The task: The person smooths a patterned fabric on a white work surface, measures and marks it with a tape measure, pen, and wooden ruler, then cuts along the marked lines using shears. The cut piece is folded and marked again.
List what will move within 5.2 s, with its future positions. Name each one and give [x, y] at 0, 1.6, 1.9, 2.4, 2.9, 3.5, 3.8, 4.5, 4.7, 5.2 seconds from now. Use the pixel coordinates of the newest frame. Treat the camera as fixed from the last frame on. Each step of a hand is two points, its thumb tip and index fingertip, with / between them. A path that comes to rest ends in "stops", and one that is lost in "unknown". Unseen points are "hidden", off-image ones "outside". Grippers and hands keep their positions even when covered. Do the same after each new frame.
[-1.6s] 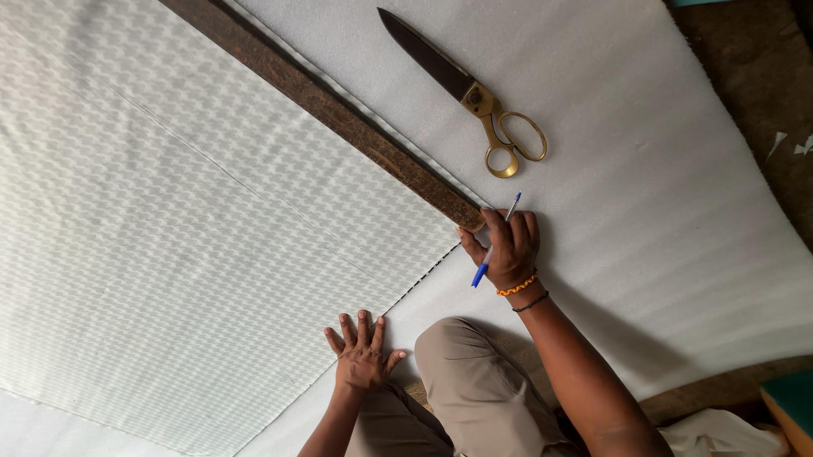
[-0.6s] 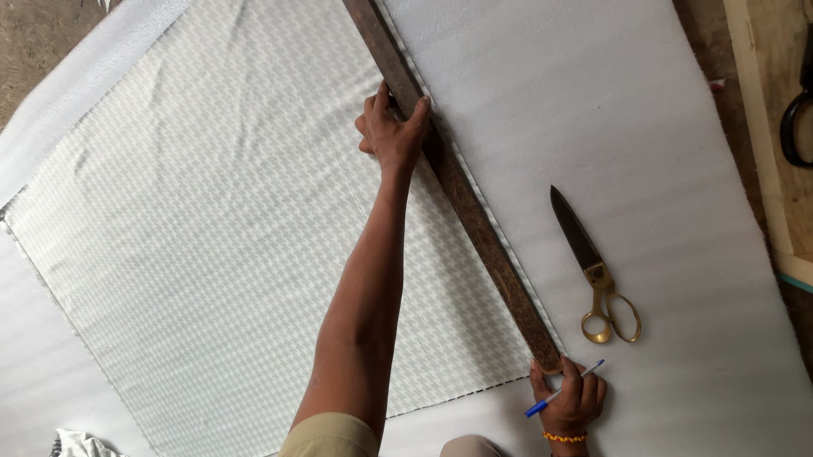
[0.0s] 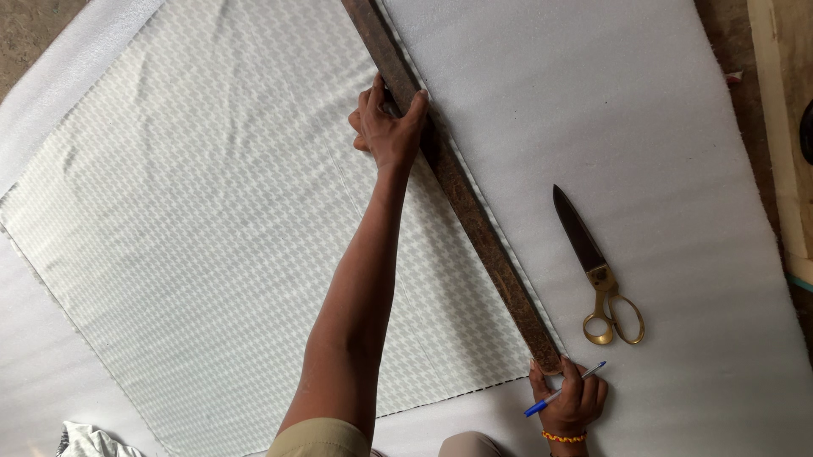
long dark wooden ruler: [434, 149] [447, 193] [441, 165] [437, 146] [419, 118] [412, 104] [408, 96] [441, 164] [448, 165] [456, 189]
blue-capped ballpoint pen: [565, 388] [562, 396] [562, 394] [571, 398] [501, 113] outside [424, 37] [527, 247] [579, 311] [542, 282]
left hand: [425, 98]/[381, 75] [397, 96]/[362, 89] [406, 137]/[379, 54] [438, 151]/[378, 41] [440, 154]/[385, 48] [442, 155]/[389, 52] [443, 155]/[390, 51] [435, 162]/[400, 77] [425, 154]/[413, 133] [521, 332]/[500, 266]
right hand: [534, 361]/[565, 359] [531, 365]/[563, 361] [532, 363]/[563, 361] [540, 377]/[569, 369] [474, 90]/[480, 105] outside [401, 28]/[404, 25] [507, 235]/[502, 224] [557, 300]/[550, 283] [524, 270]/[522, 257]

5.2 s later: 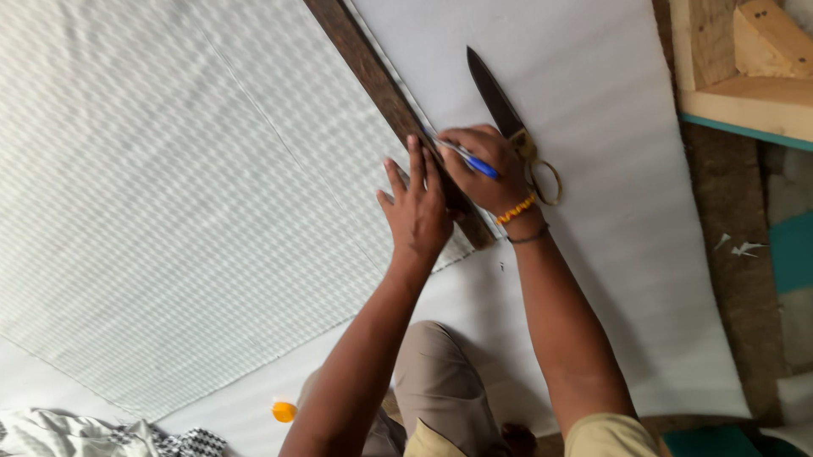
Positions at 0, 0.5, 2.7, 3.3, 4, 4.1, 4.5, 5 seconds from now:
long dark wooden ruler: [362, 63] [403, 120] [604, 98] stops
blue-capped ballpoint pen: [465, 156] [525, 261] outside outside hidden hidden hidden hidden
brass-handled tailor's shears: [520, 140] [520, 140] [520, 140] [520, 140] [528, 145] [529, 145] [555, 217] [539, 310]
left hand: [455, 218]/[426, 154] [454, 214]/[422, 145] [292, 121]/[219, 100] [271, 113]/[202, 96] [278, 102]/[223, 86] [340, 134]/[298, 103] [506, 286]/[499, 244] [451, 222]/[426, 181]
right hand: [445, 147]/[443, 134] [509, 253]/[505, 243] outside outside [542, 198]/[552, 171] [542, 194]/[552, 167] [547, 261]/[557, 257] [539, 343]/[550, 344]

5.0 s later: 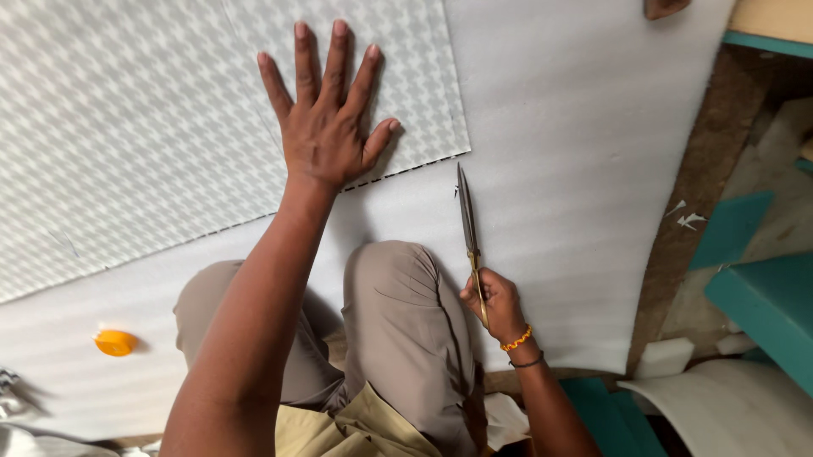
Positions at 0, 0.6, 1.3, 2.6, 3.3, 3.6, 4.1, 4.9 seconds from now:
brass-handled tailor's shears: [473, 254] [483, 228] [489, 229] [489, 188] [491, 190] [490, 181] [490, 166] [484, 140]
left hand: [400, 113]/[375, 44] [405, 116]/[384, 46] [407, 117]/[389, 47] [407, 115]/[392, 42] [408, 118]/[394, 43] [416, 124]/[389, 41] [418, 122]/[391, 46] [415, 121]/[390, 49]
right hand: [460, 290]/[470, 292] [464, 266]/[475, 271] [466, 262]/[480, 270] [465, 229]/[481, 238] [468, 235]/[484, 242] [466, 222]/[480, 231] [464, 205]/[481, 219] [459, 183]/[473, 195]

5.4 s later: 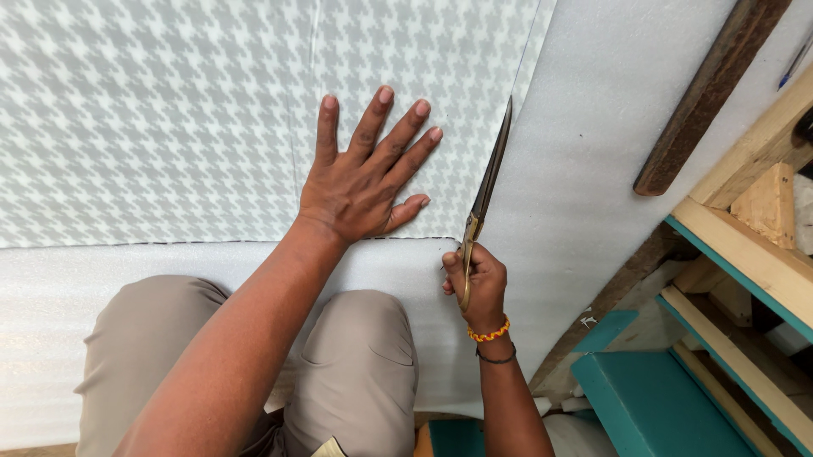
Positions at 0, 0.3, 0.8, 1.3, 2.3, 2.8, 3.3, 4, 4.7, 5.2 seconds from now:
brass-handled tailor's shears: [474, 221] [483, 198] [483, 199] [493, 175] [502, 152] [500, 156] [511, 118] [515, 104] [532, 52] outside
left hand: [431, 196]/[441, 128] [433, 197]/[441, 127] [432, 198]/[440, 129] [432, 199]/[440, 133] [430, 201]/[438, 141] stops
right hand: [446, 254]/[450, 267] [455, 240]/[457, 250] [454, 231]/[458, 249] [464, 214]/[466, 227] [472, 186]/[474, 207] [473, 200]/[472, 218] [479, 161]/[480, 180] [484, 142]/[482, 166] [494, 93]/[492, 126] [506, 42]/[501, 85]

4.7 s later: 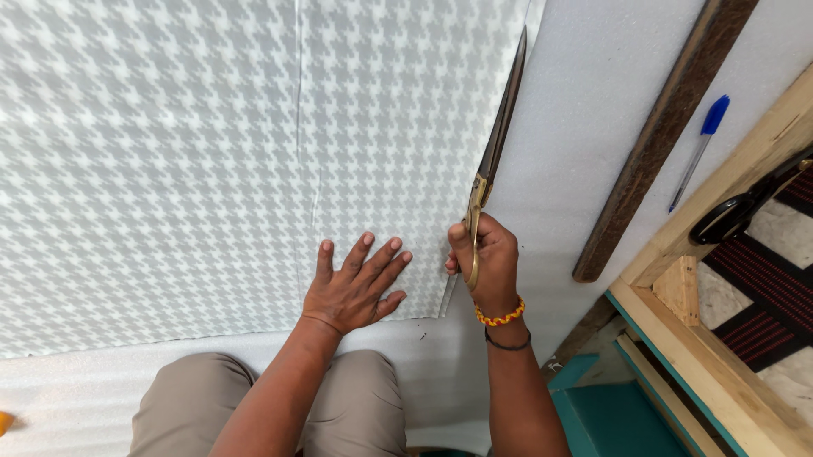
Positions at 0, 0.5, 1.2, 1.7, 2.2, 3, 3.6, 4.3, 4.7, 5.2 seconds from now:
brass-handled tailor's shears: [481, 188] [491, 154] [504, 110] [504, 111] [515, 62] [530, 6] outside outside outside outside
left hand: [407, 288]/[412, 249] [406, 289]/[411, 249] [406, 288]/[412, 248] [405, 288]/[411, 247] [404, 286]/[410, 245] [404, 285]/[410, 244] [404, 287]/[410, 246] [403, 287]/[409, 245] [404, 253]/[396, 205] [484, 48]/outside
right hand: [452, 222]/[454, 239] [459, 187]/[459, 211] [475, 149]/[470, 177] [472, 153]/[470, 181] [484, 105]/[474, 138] [496, 55]/[484, 105] [492, 30]/[493, 95] outside/[510, 35] outside/[501, 32] outside/[493, 47]

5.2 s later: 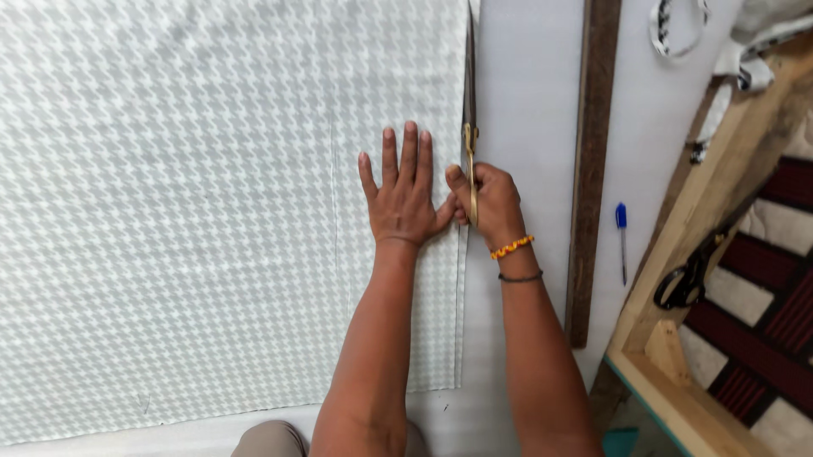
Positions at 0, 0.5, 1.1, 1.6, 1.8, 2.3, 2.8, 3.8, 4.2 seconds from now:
brass-handled tailor's shears: [470, 135] [470, 140] [472, 133] [472, 109] [473, 109] [472, 78] [473, 63] outside outside
left hand: [453, 190]/[421, 134] [470, 203]/[429, 145] [467, 207]/[431, 152] [466, 198]/[432, 150] [466, 199]/[432, 151] [472, 208]/[432, 156] stops
right hand: [447, 167]/[456, 192] [447, 169]/[456, 195] [449, 164]/[457, 190] [454, 139]/[456, 167] [452, 137]/[456, 168] [455, 112]/[455, 143] [450, 92]/[461, 131] [451, 27]/[462, 78] [459, 7]/[458, 49]

